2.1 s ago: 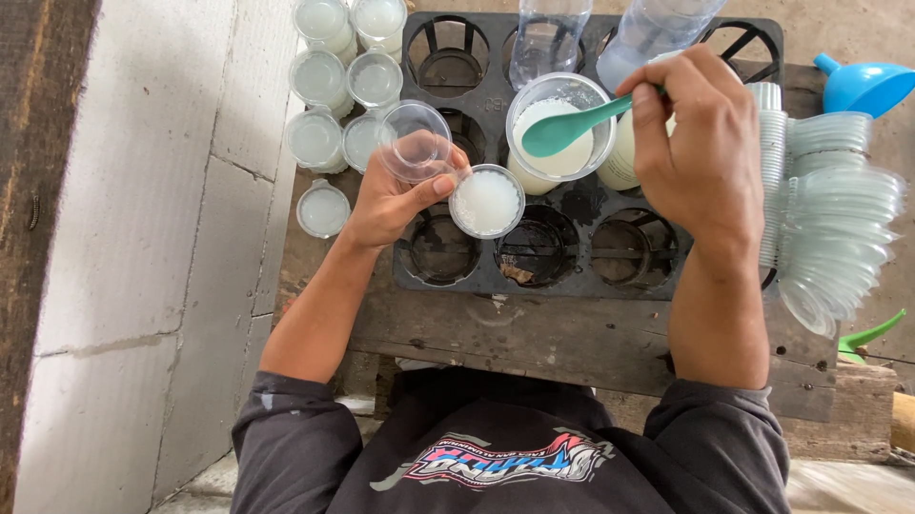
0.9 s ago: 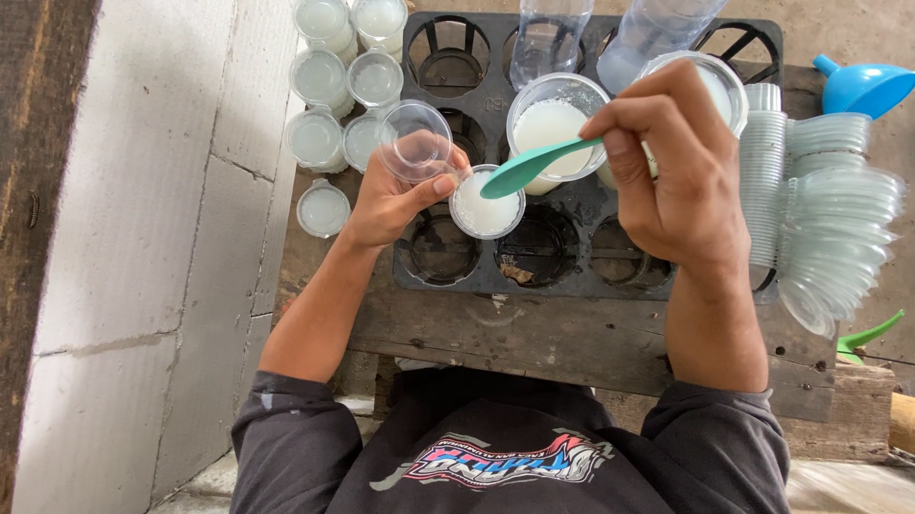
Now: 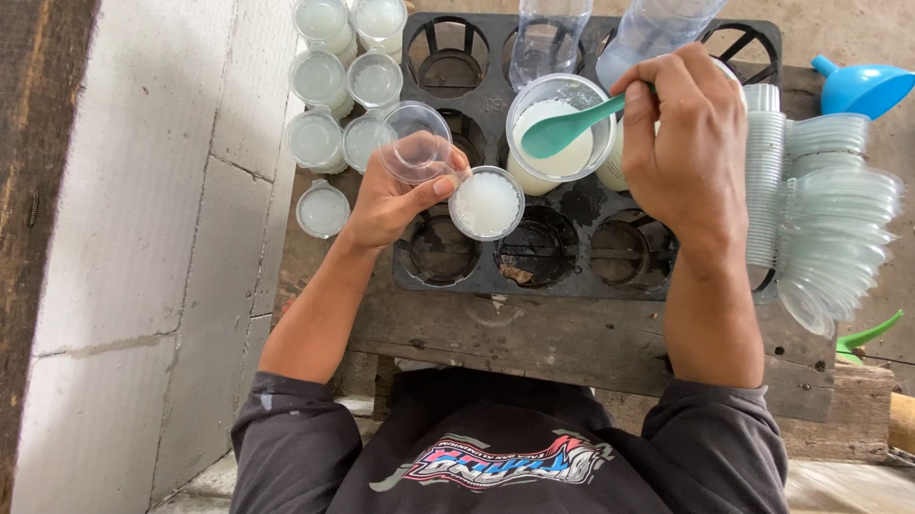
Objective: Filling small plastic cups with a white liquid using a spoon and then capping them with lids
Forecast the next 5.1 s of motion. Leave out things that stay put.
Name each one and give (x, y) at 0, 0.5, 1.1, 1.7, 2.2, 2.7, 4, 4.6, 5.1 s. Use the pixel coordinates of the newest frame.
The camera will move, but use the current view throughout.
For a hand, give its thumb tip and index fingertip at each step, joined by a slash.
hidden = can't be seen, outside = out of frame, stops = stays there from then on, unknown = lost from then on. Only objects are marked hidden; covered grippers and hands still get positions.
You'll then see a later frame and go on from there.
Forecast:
teal plastic spoon: (580, 123) (597, 115) (544, 159) (592, 113) (584, 117) (587, 126) (583, 123) (595, 127) (544, 161)
right hand: (637, 83)/(625, 88) (679, 72)/(653, 83) (609, 126)/(592, 127) (661, 75)/(644, 85) (652, 78)/(638, 88) (669, 85)/(639, 93) (635, 88)/(622, 96) (681, 82)/(651, 95) (606, 133)/(595, 135)

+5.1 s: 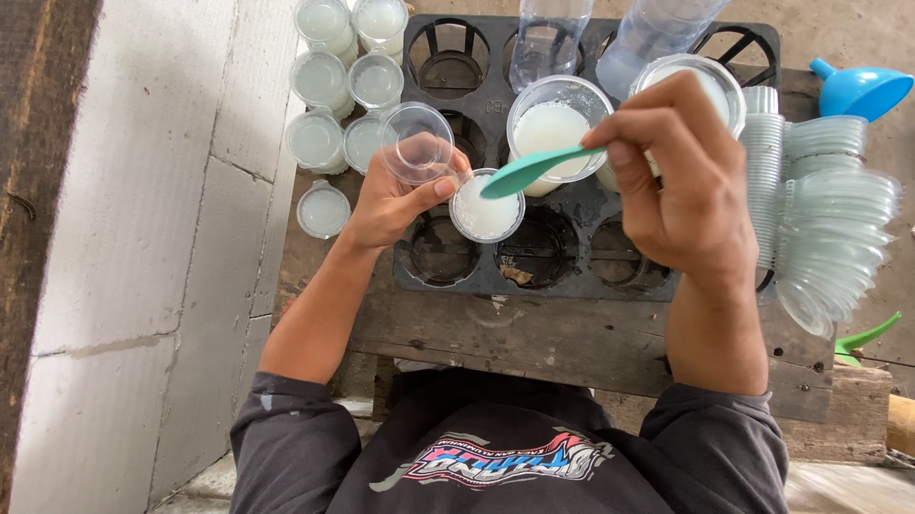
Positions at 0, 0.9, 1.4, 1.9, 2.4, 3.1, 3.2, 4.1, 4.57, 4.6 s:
teal plastic spoon: (546, 161) (582, 123) (598, 123) (544, 168) (537, 181) (545, 177) (550, 176) (617, 150) (646, 215) (649, 214)
right hand: (608, 133)/(597, 135) (639, 84)/(627, 91) (682, 78)/(655, 92) (602, 135)/(585, 137) (622, 179)/(584, 185) (625, 166)/(599, 177) (640, 169)/(603, 181) (720, 144)/(699, 140) (721, 234)/(699, 223) (722, 236)/(700, 224)

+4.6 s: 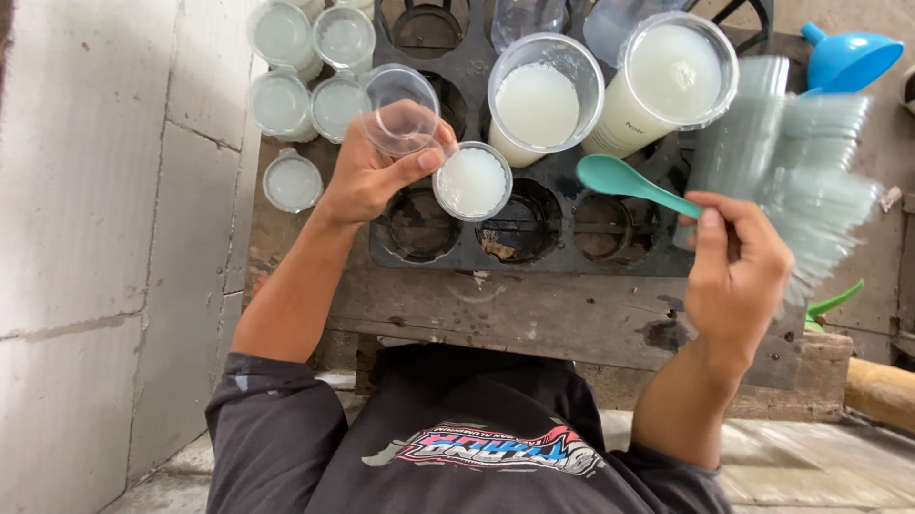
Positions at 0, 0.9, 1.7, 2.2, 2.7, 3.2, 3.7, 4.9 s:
teal plastic spoon: (640, 186) (623, 192) (581, 195) stops
small clear cup with hinged lid: (472, 181) (471, 183) (471, 184) (478, 198) (495, 204) (497, 207) (508, 204) (506, 208)
left hand: (438, 154)/(441, 141) (436, 156)/(441, 142) (444, 155)/(447, 143) (453, 168)/(460, 152) (468, 194)/(478, 154) (484, 273)/(478, 178) (488, 241)/(514, 188) (502, 229)/(511, 196)
right hand: (715, 209)/(692, 197) (685, 202)/(663, 193) (609, 226)/(665, 181) (464, 241)/(515, 170) (482, 229)/(517, 170) (484, 226)/(524, 174) (492, 220)/(537, 180) (537, 205)/(531, 184)

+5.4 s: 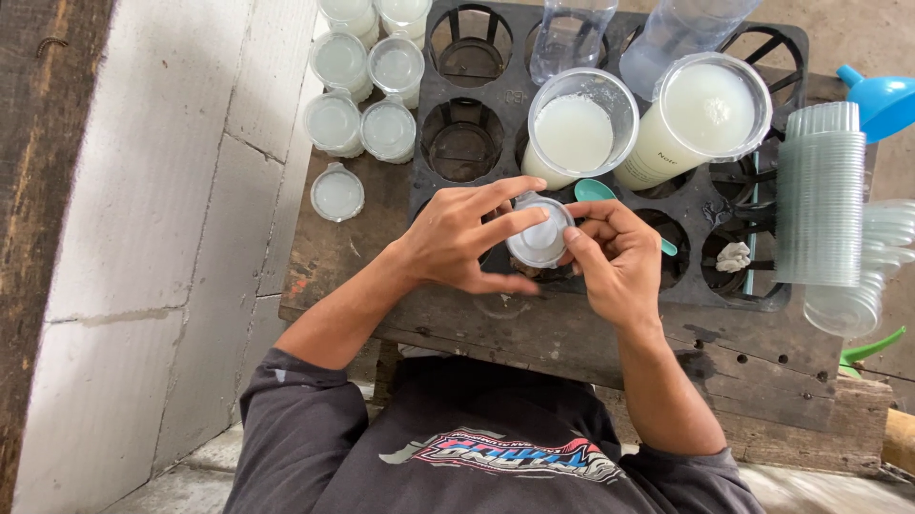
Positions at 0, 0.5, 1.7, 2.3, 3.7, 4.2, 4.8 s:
left hand: (544, 285)/(551, 214) (518, 208)/(506, 224) (522, 205)/(506, 223) (521, 217)/(510, 237) (523, 231)/(510, 242) (547, 271)/(536, 191) (541, 251)/(540, 197)

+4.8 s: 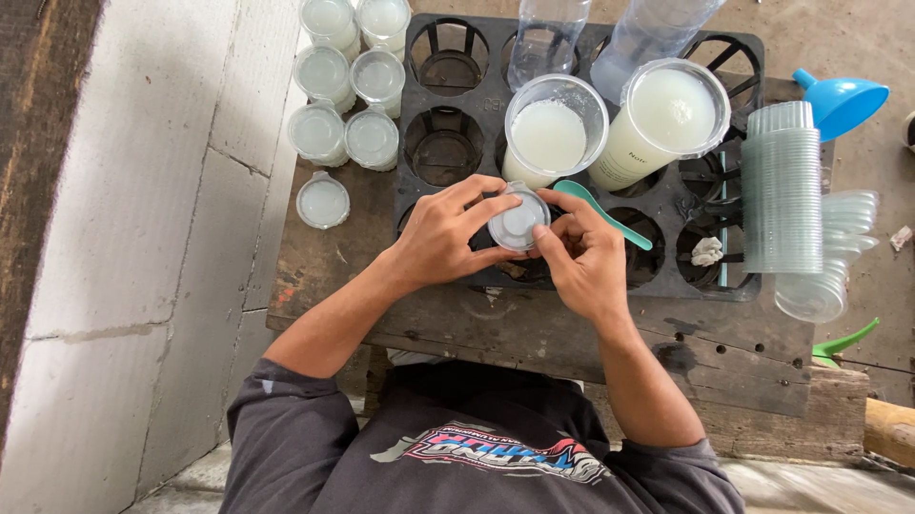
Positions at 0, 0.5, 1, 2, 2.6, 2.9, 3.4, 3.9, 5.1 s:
small clear cup with hinged lid: (518, 220) (492, 215) (353, 208) (308, 198) (309, 199) stops
stack of empty clear lidded cups: (796, 204) (796, 204) (796, 204) (796, 204) (796, 204) (796, 204) (796, 204) (796, 204) (829, 287)
left hand: (523, 249)/(521, 197) (507, 249)/(499, 194) (383, 229)/(342, 194) (334, 212)/(293, 190) (330, 207)/(272, 181) (340, 210)/(268, 179) (351, 229)/(268, 180) (323, 231)/(311, 220) (442, 268)/(423, 243)
right hand: (542, 227)/(538, 195) (555, 244)/(565, 201) (528, 270)/(531, 222) (557, 253)/(550, 240) (542, 251)/(552, 235) (525, 264)/(528, 233) (568, 282)/(565, 261) (751, 259)/(850, 245) (815, 378)/(911, 367)

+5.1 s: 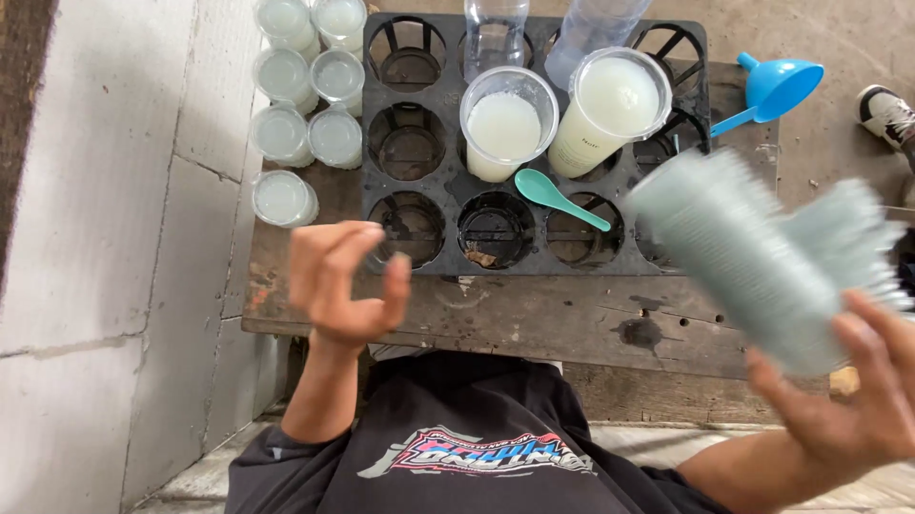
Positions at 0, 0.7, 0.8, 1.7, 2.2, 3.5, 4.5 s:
stack of empty clear lidded cups: (765, 257) (517, 271) (518, 271) (507, 280) (508, 282) (636, 317) (713, 184)
small clear cup with hinged lid: hidden hidden hidden hidden hidden (819, 395) (765, 274)
left hand: (398, 258)/(379, 236) (498, 308)/(515, 278) (496, 308)/(513, 281) (488, 314)/(503, 302) (492, 323)/(509, 298) (603, 352)/(627, 345) (696, 192)/(719, 208)
right hand: (754, 341)/(833, 323) (544, 345)/(534, 321) (545, 343)/(535, 323) (549, 360)/(561, 360) (564, 348)/(566, 356) (790, 427)/(811, 381) (754, 308)/(760, 303)

